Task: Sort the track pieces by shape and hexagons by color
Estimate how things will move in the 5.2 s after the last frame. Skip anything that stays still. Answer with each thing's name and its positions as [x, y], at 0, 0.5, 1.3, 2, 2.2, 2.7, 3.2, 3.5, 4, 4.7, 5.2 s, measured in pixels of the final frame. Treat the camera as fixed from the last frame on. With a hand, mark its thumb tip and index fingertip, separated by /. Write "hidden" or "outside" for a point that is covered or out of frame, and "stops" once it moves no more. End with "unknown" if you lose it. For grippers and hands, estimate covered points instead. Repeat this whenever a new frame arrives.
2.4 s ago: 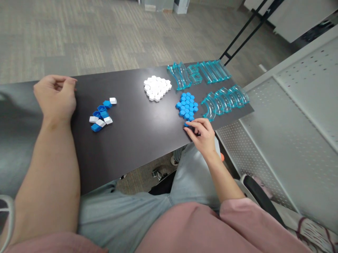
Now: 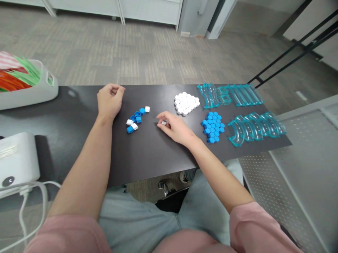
white hexagon tile: [164, 123] [166, 122] [168, 120] [174, 110] stops
white hexagon tile: [147, 109] [147, 109] [147, 109] [147, 109] [147, 109] [147, 109] [147, 109] [147, 109] [147, 109] [148, 109] [166, 104]
left hand: [123, 90]/[123, 91] [124, 86]/[121, 89] [170, 123]/[170, 120] [172, 114]/[172, 107] [171, 113]/[172, 106] [172, 112]/[174, 107] [174, 115]/[175, 103] [175, 115]/[175, 105] [176, 114]/[177, 104] [149, 112]/[148, 110] [164, 106]/[164, 103]
right hand: [158, 124]/[156, 120] [154, 126]/[157, 128] [131, 199]/[144, 191] [130, 200]/[144, 190] [131, 200]/[144, 191] [130, 198]/[143, 190] [129, 198]/[142, 191] [129, 197]/[142, 191] [130, 198]/[140, 192] stops

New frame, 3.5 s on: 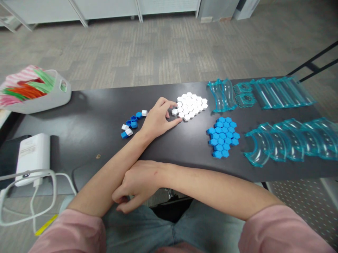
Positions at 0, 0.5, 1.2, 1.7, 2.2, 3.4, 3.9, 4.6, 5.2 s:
white hexagon tile: [144, 112] [144, 112] [146, 112] [166, 107] [170, 106] [173, 107] stops
blue hexagon tile: [139, 115] [139, 115] [139, 115] hidden hidden [139, 115] [152, 121] [201, 136] [207, 136]
left hand: [177, 119]/[177, 108] [178, 118]/[178, 107] [148, 116]/[147, 113] [165, 109]/[165, 105] [166, 111]/[170, 107] [140, 114]/[135, 110] [156, 123]/[151, 119] [198, 140]/[197, 132] [199, 139]/[199, 136]
right hand: [116, 206]/[129, 202] [116, 206]/[128, 201] [117, 210]/[130, 201] [118, 208]/[130, 200] [118, 207]/[129, 200] [118, 208]/[130, 200] [116, 206]/[131, 202] [122, 213]/[133, 218] [121, 211]/[134, 219]

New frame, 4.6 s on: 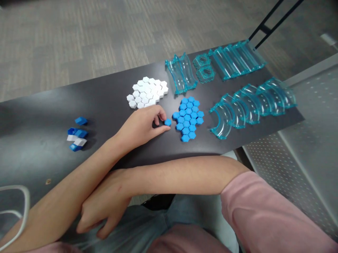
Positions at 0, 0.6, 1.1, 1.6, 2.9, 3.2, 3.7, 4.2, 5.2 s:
white hexagon tile: [72, 138] [72, 138] [72, 138] [72, 138] [64, 134] [119, 136] [125, 127] [121, 126] [121, 129]
white hexagon tile: [80, 142] [80, 142] [80, 142] [80, 142] [100, 132] [127, 120] [142, 118] hidden hidden
left hand: [167, 128]/[164, 120] [168, 127]/[166, 124] [168, 126]/[168, 123] [160, 125]/[155, 121] [65, 137]/[67, 133] [114, 138]/[116, 136] [123, 128]/[126, 125] [116, 126]/[122, 124] [65, 121]/[68, 119]
right hand: [96, 230]/[110, 230] [94, 228]/[111, 230] [95, 228]/[112, 228] [97, 225]/[110, 223] [101, 133]/[98, 128] [125, 122]/[125, 119] [143, 121]/[142, 113] [126, 118]/[123, 115] [118, 127]/[117, 111]

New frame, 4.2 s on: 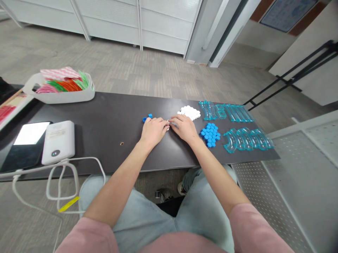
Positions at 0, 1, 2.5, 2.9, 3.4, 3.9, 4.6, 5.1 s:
white hexagon tile: [167, 127] [165, 130] [179, 106] stops
blue hexagon tile: [149, 123] [149, 123] [149, 123] [149, 123] [148, 123] [155, 123] [190, 143] [191, 138]
blue hexagon tile: [147, 130] [147, 130] [147, 130] [147, 130] [147, 130] [147, 131] [169, 136] [190, 136]
left hand: [167, 126]/[168, 126] [146, 113]/[146, 113] [146, 112]/[147, 111] [145, 112]/[146, 113] [144, 120]/[142, 118] [149, 134]/[146, 130] [168, 137]/[169, 134] [185, 138]/[188, 131]
right hand: [170, 124]/[167, 122] [166, 127]/[167, 118] [175, 105]/[177, 105] [166, 109]/[165, 106] [150, 127]/[146, 124] [157, 125]/[152, 122] [190, 148]/[188, 138] [180, 182]/[175, 181]

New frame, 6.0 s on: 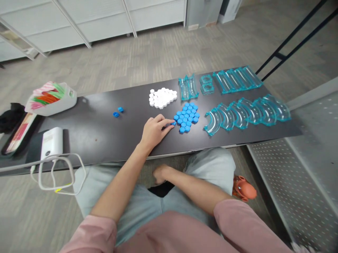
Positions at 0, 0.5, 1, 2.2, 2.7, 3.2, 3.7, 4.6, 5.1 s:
blue hexagon tile: hidden hidden [165, 122] [177, 126] stops
blue hexagon tile: [116, 115] [116, 115] [116, 115] [116, 115] [116, 115] [116, 115] [116, 115] [115, 120] [121, 130]
left hand: [172, 124]/[173, 122] [172, 123]/[174, 120] [164, 124]/[164, 121] [174, 129]/[173, 130] [174, 128]/[174, 126] [175, 128]/[177, 126] [175, 128]/[178, 126] [121, 117]/[121, 114] [126, 130]/[125, 127]

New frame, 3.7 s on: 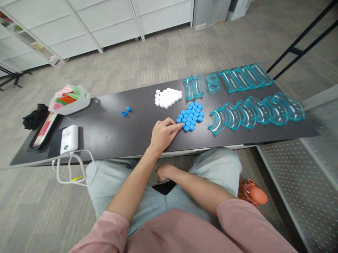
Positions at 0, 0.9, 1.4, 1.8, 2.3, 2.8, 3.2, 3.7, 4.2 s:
blue hexagon tile: [125, 114] [123, 119] [129, 128] [168, 126] [173, 128] [178, 126] stops
left hand: [180, 127]/[183, 125] [129, 116]/[129, 114] [133, 128]/[132, 126] [169, 127]/[171, 124] [172, 131]/[172, 127] [173, 128]/[178, 126] [176, 129]/[179, 127] stops

